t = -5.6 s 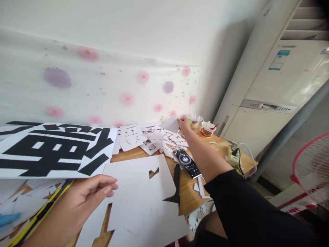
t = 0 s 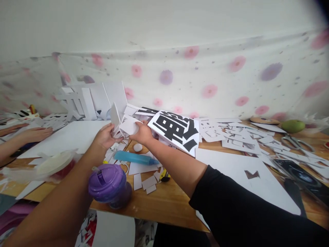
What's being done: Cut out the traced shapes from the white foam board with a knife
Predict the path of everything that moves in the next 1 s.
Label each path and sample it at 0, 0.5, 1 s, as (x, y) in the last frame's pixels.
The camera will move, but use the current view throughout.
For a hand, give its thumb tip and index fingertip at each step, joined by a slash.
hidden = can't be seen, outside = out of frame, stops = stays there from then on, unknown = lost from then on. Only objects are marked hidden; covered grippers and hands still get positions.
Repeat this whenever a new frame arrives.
bunch of white foam offcuts: (123, 122) (106, 122) (85, 123)
light blue plastic tool: (135, 158) (135, 158) (135, 151)
small white foam sheet: (143, 167) (143, 167) (136, 160)
right hand: (128, 138)/(135, 125) (137, 145)/(135, 145) (143, 165)/(143, 163)

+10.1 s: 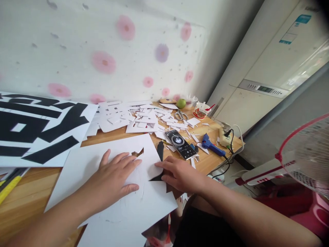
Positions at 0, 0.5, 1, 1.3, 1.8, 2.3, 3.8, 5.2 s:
large white foam board with cutouts: (118, 192) (109, 191) stops
black utility knife: (160, 152) (160, 152) (160, 152) (160, 152) (160, 152) (160, 152) (163, 154) (134, 184)
left hand: (135, 184)/(140, 163) (133, 181)/(136, 164) (133, 180)/(136, 165) (133, 179)/(136, 164) (133, 177)/(136, 164) (133, 177)/(136, 165) (125, 171)/(134, 170) (132, 176)/(135, 163)
right hand: (164, 176)/(155, 165) (184, 145)/(184, 133) (191, 146)/(188, 136) (193, 148)/(190, 137) (190, 147)/(187, 140) (164, 179)/(157, 177) (174, 159)/(164, 150) (153, 171)/(138, 165)

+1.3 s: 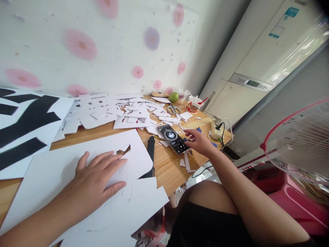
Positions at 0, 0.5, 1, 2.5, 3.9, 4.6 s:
black utility knife: (151, 153) (151, 153) (151, 153) (154, 152) (121, 188) (132, 191)
left hand: (123, 179)/(125, 163) (122, 177)/(125, 162) (123, 177)/(126, 164) (113, 172)/(123, 169) (121, 176)/(124, 161) (30, 181)/(20, 176)
right hand: (186, 143)/(183, 131) (183, 142)/(179, 135) (157, 177)/(149, 175) (167, 156)/(156, 147) (145, 169)/(128, 164) (145, 177)/(136, 170)

